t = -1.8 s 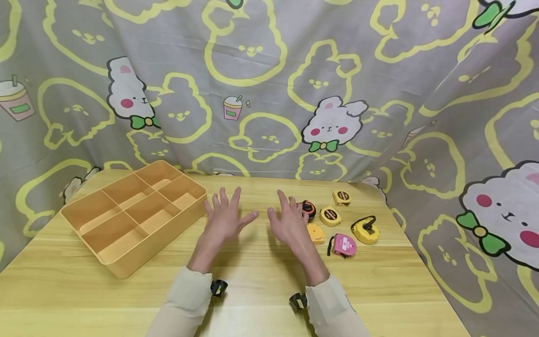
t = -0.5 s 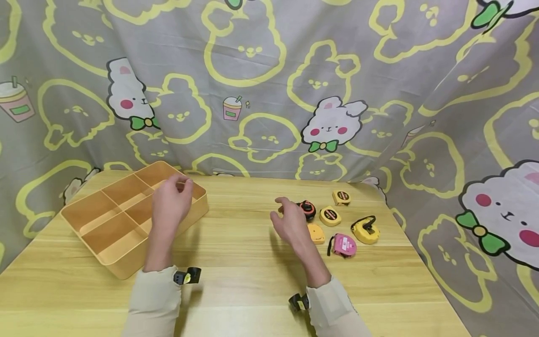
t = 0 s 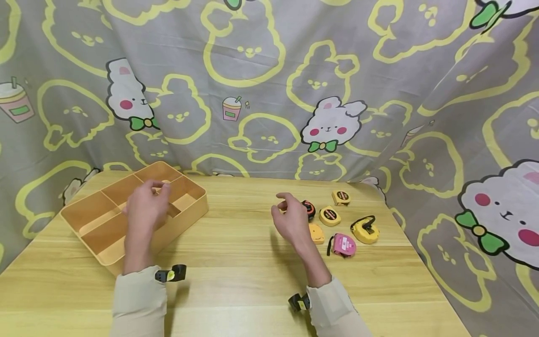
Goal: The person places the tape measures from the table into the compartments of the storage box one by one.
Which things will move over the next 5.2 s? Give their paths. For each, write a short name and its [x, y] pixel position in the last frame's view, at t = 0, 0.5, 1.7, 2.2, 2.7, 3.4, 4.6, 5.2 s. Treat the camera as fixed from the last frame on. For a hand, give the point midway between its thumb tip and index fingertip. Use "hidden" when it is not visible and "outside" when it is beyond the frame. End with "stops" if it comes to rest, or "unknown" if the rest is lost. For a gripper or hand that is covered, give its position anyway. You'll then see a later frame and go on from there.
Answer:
orange six-compartment storage box: [134, 213] [134, 213] [134, 213] [134, 214] [138, 213] [161, 211] [203, 210] [208, 211]
left hand: [163, 184] [158, 186] [159, 193] [157, 192] [159, 192] [181, 192] [216, 197] [223, 199]
right hand: [275, 201] [272, 201] [262, 204] [261, 204] [256, 205] [252, 207] [256, 206] [258, 205]

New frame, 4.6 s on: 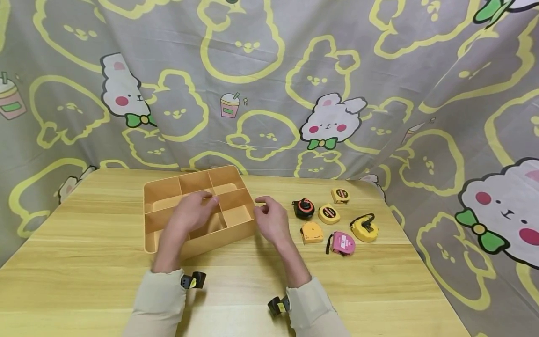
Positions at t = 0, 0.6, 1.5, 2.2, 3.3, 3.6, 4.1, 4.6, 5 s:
orange six-compartment storage box: [200, 209] [206, 209] [207, 211] [219, 211] [233, 211] stops
left hand: [214, 195] [221, 197] [226, 199] [235, 204] [249, 206] [243, 195] [204, 179] [183, 180] [179, 189]
right hand: [254, 204] [256, 203] [259, 207] [269, 211] [284, 214] stops

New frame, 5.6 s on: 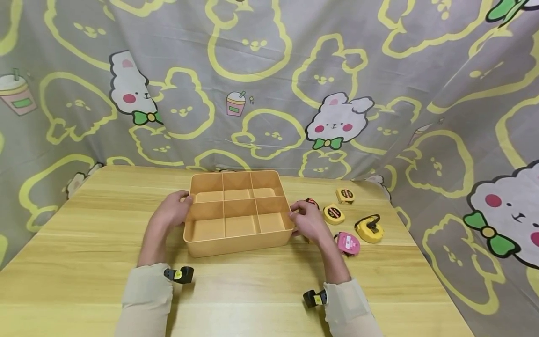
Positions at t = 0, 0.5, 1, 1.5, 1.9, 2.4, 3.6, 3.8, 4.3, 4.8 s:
orange six-compartment storage box: [238, 211] [238, 210] [239, 211] [243, 211] [247, 213] [251, 215] [251, 215] [251, 215] [253, 217] [254, 219]
left hand: [189, 195] [190, 196] [190, 195] [196, 194] [200, 195] [204, 196] [205, 196] [205, 196] [207, 198] [208, 199]
right hand: [288, 214] [289, 214] [289, 213] [293, 218] [298, 224] [303, 229] [299, 203] [299, 203] [301, 205] [302, 208]

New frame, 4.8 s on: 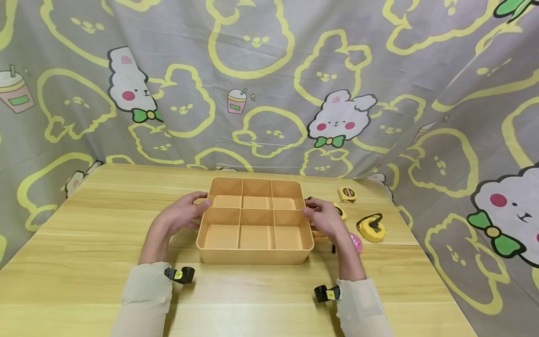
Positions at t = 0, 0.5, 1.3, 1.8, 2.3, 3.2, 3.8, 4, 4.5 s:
right hand: [304, 207] [304, 207] [304, 207] [306, 207] [315, 199] [315, 199] [313, 206] stops

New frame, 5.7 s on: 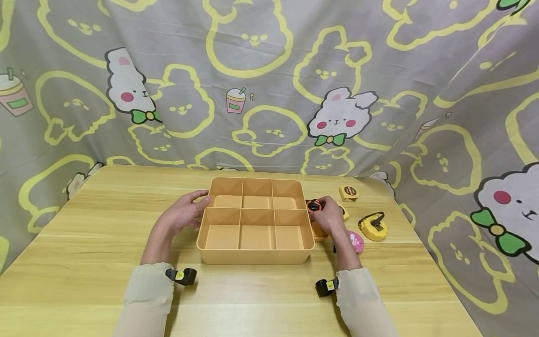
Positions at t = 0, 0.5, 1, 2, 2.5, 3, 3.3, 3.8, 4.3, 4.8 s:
black and red tape measure: [315, 205] [315, 205] [316, 202] [316, 197] [317, 197] [317, 195] [317, 194] [316, 190] [307, 185] [291, 183]
right hand: [315, 209] [315, 208] [315, 206] [317, 200] [317, 200] [317, 199] [317, 197] [316, 193] [307, 189] [290, 186]

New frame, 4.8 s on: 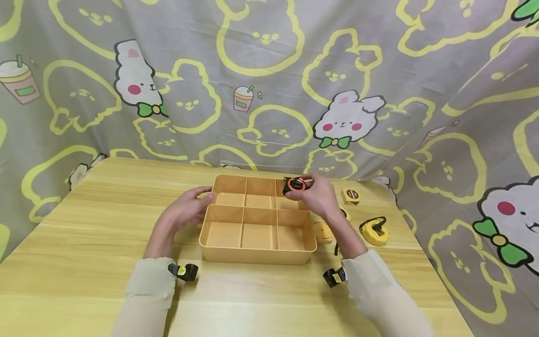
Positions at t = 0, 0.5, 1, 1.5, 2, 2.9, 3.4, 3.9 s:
black and red tape measure: [296, 184] [272, 183] [243, 186] [232, 189] [229, 189] [228, 192] [229, 193] [229, 199]
right hand: [294, 187] [270, 186] [241, 189] [228, 191] [226, 190] [227, 195] stops

